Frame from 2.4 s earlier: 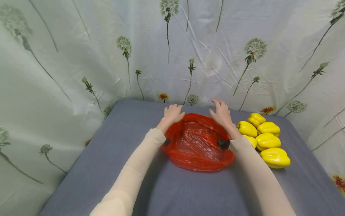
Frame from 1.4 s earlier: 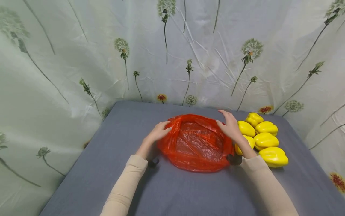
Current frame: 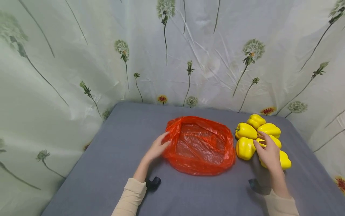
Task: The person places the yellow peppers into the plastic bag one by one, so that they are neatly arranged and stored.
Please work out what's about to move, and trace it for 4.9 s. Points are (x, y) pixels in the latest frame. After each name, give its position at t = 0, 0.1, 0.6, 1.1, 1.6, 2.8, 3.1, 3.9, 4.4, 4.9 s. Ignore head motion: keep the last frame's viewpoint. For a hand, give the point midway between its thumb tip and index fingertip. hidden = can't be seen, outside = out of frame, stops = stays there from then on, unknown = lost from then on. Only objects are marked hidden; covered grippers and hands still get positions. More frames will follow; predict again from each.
yellow bell pepper: (245, 148) (245, 148) (245, 148) (243, 147) (242, 145) (242, 137) (237, 135) (207, 130) (196, 128) (190, 126)
right hand: (257, 136) (257, 138) (252, 142) (249, 141) (244, 141) (247, 135) (241, 134) (211, 127) (199, 126) (191, 126)

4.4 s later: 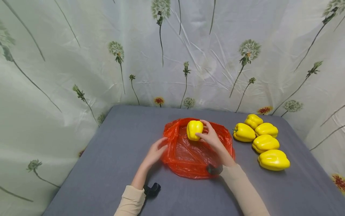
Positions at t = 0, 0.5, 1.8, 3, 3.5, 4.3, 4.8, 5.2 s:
yellow bell pepper: (195, 130) (189, 128) stops
right hand: (197, 127) (190, 127) (188, 127) (190, 128) (197, 129) (212, 133) (229, 133) (240, 130)

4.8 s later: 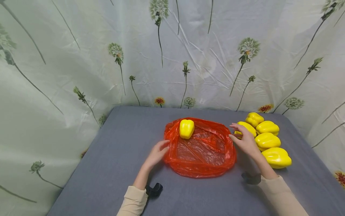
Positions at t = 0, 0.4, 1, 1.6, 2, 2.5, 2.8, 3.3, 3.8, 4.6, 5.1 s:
yellow bell pepper: (246, 130) (246, 130) (244, 130) (243, 130) (243, 131) (242, 132) (242, 132) (239, 131) (240, 129) (237, 127) (231, 128)
right hand: (229, 131) (240, 128) (245, 127) (244, 130) (242, 131) (240, 132) (240, 130) (239, 127) (241, 126) (240, 124) (235, 125)

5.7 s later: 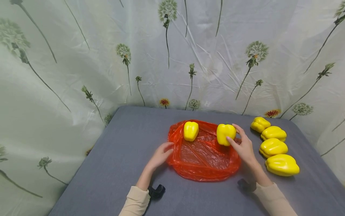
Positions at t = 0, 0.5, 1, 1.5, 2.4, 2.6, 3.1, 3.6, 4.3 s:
yellow bell pepper: (226, 134) (215, 137) (209, 137) (208, 134) stops
right hand: (230, 131) (219, 133) (213, 132) (211, 129) (210, 132) (209, 132) (209, 132) (209, 132) (217, 133)

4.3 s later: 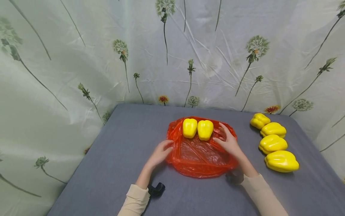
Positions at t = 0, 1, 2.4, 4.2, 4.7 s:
right hand: (216, 131) (239, 138) (280, 157) (293, 160) (284, 157)

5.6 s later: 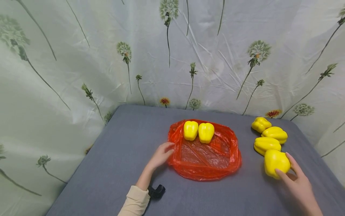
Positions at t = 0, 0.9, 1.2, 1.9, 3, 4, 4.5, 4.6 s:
yellow bell pepper: (277, 164) (257, 149) (245, 144) (224, 139) (222, 137) stops
right hand: (283, 160) (261, 146) (249, 141) (228, 136) (226, 135) (227, 135) (230, 136) (232, 136)

